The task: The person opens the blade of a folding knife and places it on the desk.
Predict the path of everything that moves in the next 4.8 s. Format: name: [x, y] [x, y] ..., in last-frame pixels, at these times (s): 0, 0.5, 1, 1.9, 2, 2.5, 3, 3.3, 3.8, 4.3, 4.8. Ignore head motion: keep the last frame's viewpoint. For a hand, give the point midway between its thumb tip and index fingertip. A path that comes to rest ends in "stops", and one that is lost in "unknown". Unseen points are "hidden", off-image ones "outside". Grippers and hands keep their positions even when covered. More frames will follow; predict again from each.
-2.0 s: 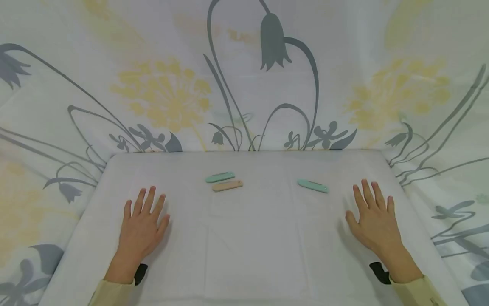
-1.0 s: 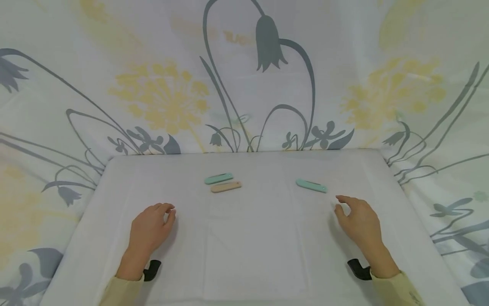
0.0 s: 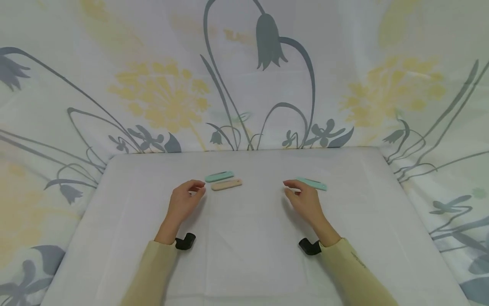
peach folding knife: [227, 184] [227, 184] [227, 185] [227, 189] [228, 189] [229, 190] [236, 193] [241, 195] [245, 201] [248, 213] [247, 216]
left hand: [207, 186] [214, 184] [217, 185] [218, 189] [219, 189] [220, 191] [226, 193] [232, 195] [238, 200] [245, 212] [249, 216]
right hand: [286, 185] [262, 181] [244, 182] [242, 184] [242, 184] [244, 186] [250, 189] [256, 192] [261, 199] [256, 208] [251, 214]

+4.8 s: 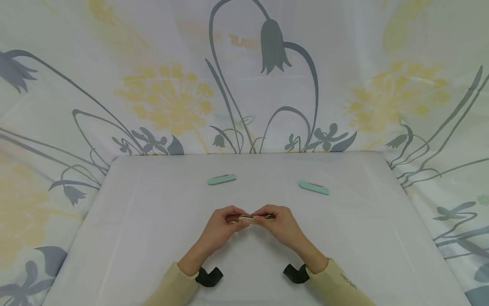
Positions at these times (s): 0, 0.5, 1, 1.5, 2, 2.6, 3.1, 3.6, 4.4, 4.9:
peach folding knife: [249, 219] [249, 221] [252, 222] [255, 224] [258, 230] [252, 226] [249, 216] [248, 212] [249, 210] [246, 216]
left hand: [251, 219] [251, 220] [250, 221] [249, 220] [249, 221] [244, 217] [240, 213] [239, 211] [235, 209] [234, 215]
right hand: [254, 217] [257, 215] [260, 210] [261, 202] [256, 200] [271, 194] [284, 195] [289, 199] [286, 203] [282, 210]

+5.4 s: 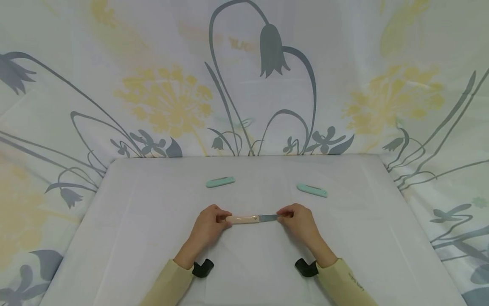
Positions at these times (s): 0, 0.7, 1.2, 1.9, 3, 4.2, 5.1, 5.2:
mint green folding knife: [313, 190] [313, 190] [313, 190] [313, 190] [310, 192] [282, 199] [261, 221] [261, 222]
left hand: [233, 219] [233, 212] [253, 197] [289, 187] [298, 189] [274, 196] [257, 219] [256, 220]
right hand: [281, 217] [285, 210] [312, 198] [329, 192] [325, 193] [297, 201] [266, 218] [264, 219]

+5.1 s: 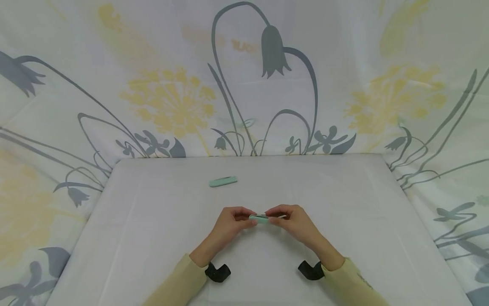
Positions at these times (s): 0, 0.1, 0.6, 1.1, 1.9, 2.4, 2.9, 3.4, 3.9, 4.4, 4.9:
mint green folding knife: [264, 219] [263, 220] [261, 219] [264, 218] [263, 220] [263, 220] [262, 222] [257, 216] [255, 209] [254, 204] [251, 204]
left hand: [259, 218] [259, 219] [259, 217] [259, 217] [255, 218] [255, 218] [252, 215] [244, 208] [239, 205] [240, 204] [236, 203]
right hand: [268, 217] [267, 218] [266, 216] [269, 211] [263, 203] [257, 208] [265, 200] [279, 197] [284, 197] [287, 195] [283, 199]

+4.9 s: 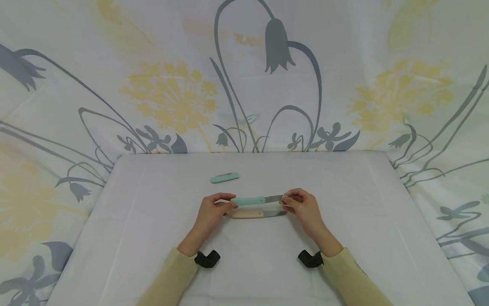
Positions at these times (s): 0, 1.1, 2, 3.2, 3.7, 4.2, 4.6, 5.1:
mint green folding knife: [225, 177] [225, 177] [225, 177] [226, 179] [228, 180] [238, 186] [250, 199] [255, 212]
left hand: [237, 200] [236, 204] [214, 181] [216, 181] [219, 182] [229, 188] [239, 200] [244, 211]
right hand: [285, 196] [283, 204] [270, 181] [241, 179] [245, 179] [255, 183] [267, 196] [272, 211]

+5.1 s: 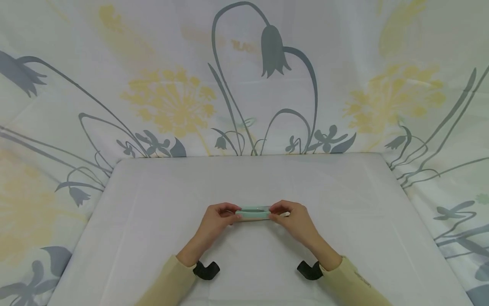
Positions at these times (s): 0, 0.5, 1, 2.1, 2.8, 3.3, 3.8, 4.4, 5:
mint green folding knife: [253, 214] [253, 217] [252, 219] [254, 220] [258, 220] [260, 222] [260, 223] [261, 223] [257, 222]
left hand: [243, 213] [249, 218] [251, 219] [251, 220] [253, 219] [253, 219] [253, 219] [252, 218] [248, 215]
right hand: [270, 213] [258, 214] [254, 217] [257, 214] [261, 208] [254, 207] [253, 208] [260, 203] [274, 196]

